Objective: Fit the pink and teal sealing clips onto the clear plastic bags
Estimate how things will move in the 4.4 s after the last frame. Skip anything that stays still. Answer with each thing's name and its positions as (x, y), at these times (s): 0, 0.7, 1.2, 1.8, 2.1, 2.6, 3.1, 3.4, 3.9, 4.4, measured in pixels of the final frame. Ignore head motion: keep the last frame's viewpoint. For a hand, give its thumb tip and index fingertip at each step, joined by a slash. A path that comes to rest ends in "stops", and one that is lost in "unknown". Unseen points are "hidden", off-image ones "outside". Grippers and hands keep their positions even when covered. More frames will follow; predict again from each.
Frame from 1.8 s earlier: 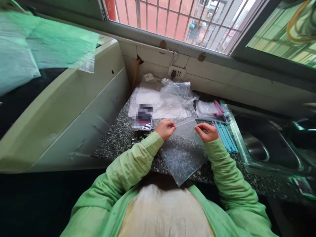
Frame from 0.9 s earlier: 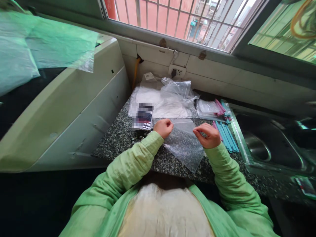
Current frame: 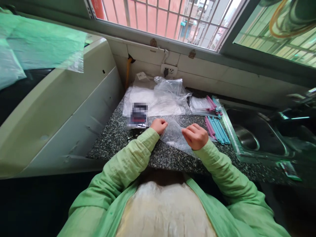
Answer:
clear plastic bag: (177, 137) (186, 135) (186, 135) (181, 137) (183, 142) (182, 145) (183, 144) (183, 139) (181, 140) (180, 142)
left hand: (167, 124)/(168, 127) (171, 121)/(168, 127) (171, 125)/(165, 128) (171, 122)/(168, 126) (177, 126)/(172, 130) (176, 127)/(173, 131) (176, 128)/(172, 130) (174, 123)/(169, 126) (173, 121)/(168, 124) (173, 120)/(168, 123)
right hand: (183, 132)/(181, 133) (172, 141)/(172, 142) (169, 137)/(170, 139) (199, 128)/(198, 126) (182, 122)/(180, 122) (175, 121)/(176, 122) (178, 119)/(179, 121) (184, 115)/(184, 117) stops

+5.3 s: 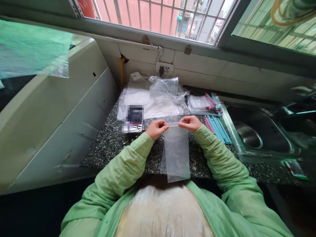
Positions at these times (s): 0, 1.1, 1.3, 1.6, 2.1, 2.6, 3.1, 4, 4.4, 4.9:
clear plastic bag: (177, 151) (174, 156) (174, 156) (176, 157) (175, 157) (174, 156) (177, 153) (178, 156) (179, 152) (183, 154)
left hand: (171, 127)/(167, 129) (170, 130)/(168, 131) (170, 130)/(168, 131) (170, 130)/(168, 132) (171, 130)/(169, 132) (170, 130)/(167, 132) (172, 128)/(167, 130) (173, 131)/(168, 134) (171, 129)/(168, 132) (174, 134)/(168, 137)

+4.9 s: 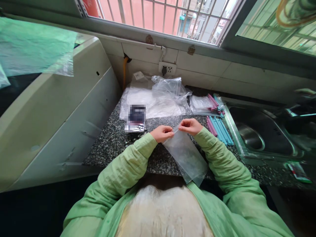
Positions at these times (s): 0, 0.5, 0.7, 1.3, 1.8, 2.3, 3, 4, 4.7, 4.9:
clear plastic bag: (185, 155) (183, 149) (183, 147) (182, 150) (182, 143) (185, 145) (185, 145) (182, 141) (179, 137) (179, 136)
left hand: (177, 135)/(170, 137) (175, 129)/(168, 132) (175, 128)/(169, 130) (175, 128)/(169, 133) (177, 118)/(170, 123) (175, 119)/(165, 123) (174, 121)/(166, 126) (173, 119)/(165, 124) (170, 115)/(162, 121) (171, 116)/(164, 122)
right hand: (177, 129)/(180, 129) (178, 127)/(180, 128) (178, 126)/(181, 128) (177, 129)/(180, 130) (184, 125)/(185, 127) (182, 126)/(185, 129) (182, 129)/(185, 132) (184, 130)/(187, 132) (187, 130)/(192, 133) (187, 129)/(192, 132)

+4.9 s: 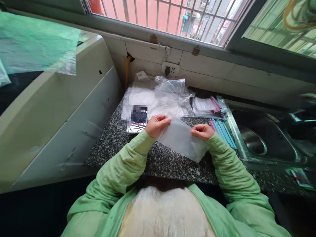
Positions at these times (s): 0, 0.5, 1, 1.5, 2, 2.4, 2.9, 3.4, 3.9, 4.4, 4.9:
clear plastic bag: (182, 139) (182, 140) (182, 137) (182, 136) (180, 132) (180, 131) (180, 131) (180, 130) (181, 131) (180, 131) (181, 137)
left hand: (175, 119)/(167, 124) (175, 118)/(167, 124) (173, 118)/(168, 124) (174, 118)/(169, 124) (170, 115)/(165, 121) (171, 115)/(166, 121) (171, 115)/(166, 122) (169, 114)/(165, 120) (170, 114)/(165, 120) (172, 116)/(167, 121) (174, 119)/(168, 125)
right hand: (190, 132)/(194, 135) (188, 133)/(192, 136) (194, 131)/(197, 134) (194, 130)/(196, 133) (195, 129)/(196, 131) (199, 127)/(200, 130) (198, 127)/(200, 130) (203, 126)/(204, 129) (204, 126)/(205, 129) (202, 128)/(203, 130) (197, 135)/(198, 136)

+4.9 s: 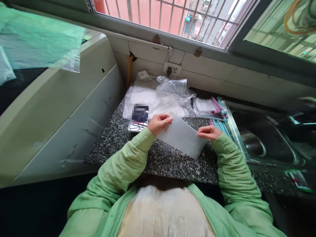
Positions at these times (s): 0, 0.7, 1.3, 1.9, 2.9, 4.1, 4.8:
clear plastic bag: (182, 137) (181, 139) (178, 144) (180, 147) (180, 146) (182, 150) (183, 152)
left hand: (175, 118)/(169, 124) (174, 118)/(167, 124) (177, 121)/(167, 125) (177, 123)/(169, 127) (178, 125)/(167, 128) (180, 128)/(170, 130) (178, 130)/(173, 132)
right hand: (198, 135)/(198, 136) (195, 137)/(197, 139) (188, 141)/(189, 143) (190, 144)/(194, 145) (186, 138)/(189, 141) (184, 136)/(186, 138) (184, 134)/(184, 135)

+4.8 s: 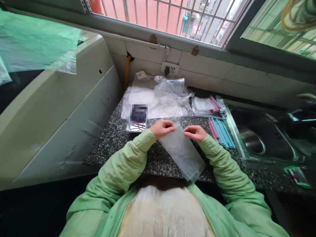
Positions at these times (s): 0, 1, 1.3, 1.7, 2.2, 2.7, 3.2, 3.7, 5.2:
clear plastic bag: (182, 151) (182, 153) (182, 155) (183, 157) (183, 151) (179, 155) (176, 147) (174, 144) (171, 144)
right hand: (183, 134)/(183, 134) (182, 132)/(184, 134) (182, 131)/(183, 133) (181, 130)/(184, 132) (186, 126)/(186, 128) (185, 128)/(185, 128) (190, 123)/(190, 126) (190, 123)/(190, 125) (222, 122)/(222, 122)

